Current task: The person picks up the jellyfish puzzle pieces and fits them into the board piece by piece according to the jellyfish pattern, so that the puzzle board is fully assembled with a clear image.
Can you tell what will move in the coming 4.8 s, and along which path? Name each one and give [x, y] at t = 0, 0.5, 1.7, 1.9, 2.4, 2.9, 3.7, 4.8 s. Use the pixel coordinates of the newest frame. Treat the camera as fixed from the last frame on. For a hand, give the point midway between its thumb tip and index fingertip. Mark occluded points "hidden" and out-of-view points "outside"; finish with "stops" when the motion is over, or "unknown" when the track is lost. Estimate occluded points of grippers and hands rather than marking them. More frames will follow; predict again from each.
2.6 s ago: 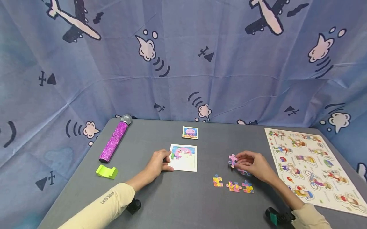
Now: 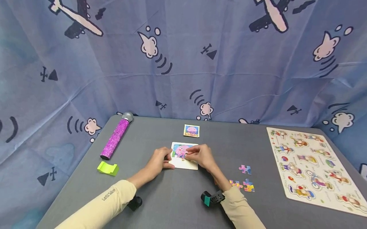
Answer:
pink and blue jigsaw piece: [245, 169] [245, 169] [245, 169] [245, 169] [245, 169] [245, 169] [246, 169] [225, 161]
right hand: [192, 154] [193, 152] [200, 149] [207, 150] [223, 152] [241, 154] [255, 168] [235, 161]

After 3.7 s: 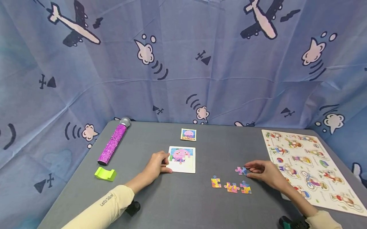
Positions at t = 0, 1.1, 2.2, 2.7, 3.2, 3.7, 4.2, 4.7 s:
pink and blue jigsaw piece: [242, 170] [222, 163] [192, 158] [190, 158] stops
right hand: [251, 169] [232, 162] [202, 157] [198, 156] [198, 157] [195, 156] [199, 155] [218, 158]

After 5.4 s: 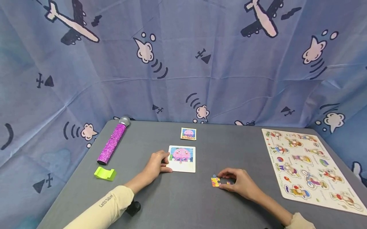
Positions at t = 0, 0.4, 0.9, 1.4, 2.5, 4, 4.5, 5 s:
yellow corner jigsaw piece with blue tab: [216, 181] [216, 177] [210, 172] [199, 167] [175, 164] stops
right hand: [223, 180] [224, 177] [219, 172] [208, 167] [183, 163] [185, 162] [202, 162] [227, 167]

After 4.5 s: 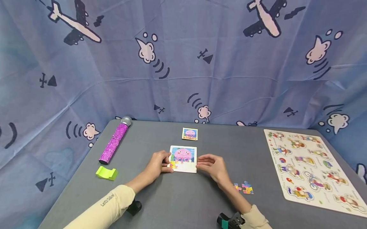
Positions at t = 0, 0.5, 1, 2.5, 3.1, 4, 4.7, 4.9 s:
yellow and pink edge jigsaw piece: [237, 186] [237, 186] [237, 186] [216, 175] [200, 168] [182, 164] stops
right hand: [203, 162] [229, 168] [240, 183] [225, 174] [208, 167] [190, 164] stops

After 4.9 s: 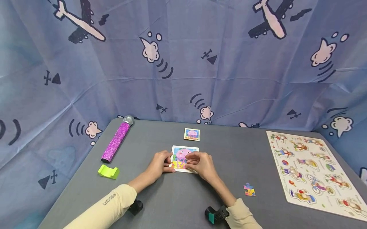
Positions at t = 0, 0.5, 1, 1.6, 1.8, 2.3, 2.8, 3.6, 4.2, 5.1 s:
blue, yellow and pink corner jigsaw piece: [249, 190] [249, 190] [249, 190] [249, 190] [249, 190] [249, 190] [250, 190] [243, 182] [227, 178] [201, 166]
right hand: [192, 162] [191, 162] [203, 163] [229, 167] [238, 169] [257, 183] [257, 189] [252, 182] [234, 178] [210, 167]

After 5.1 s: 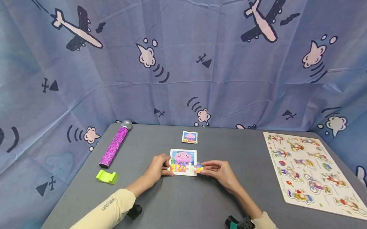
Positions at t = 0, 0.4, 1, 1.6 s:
blue, yellow and pink corner jigsaw piece: [198, 168] [192, 169] stops
right hand: [207, 168] [201, 168] [198, 168] [198, 167]

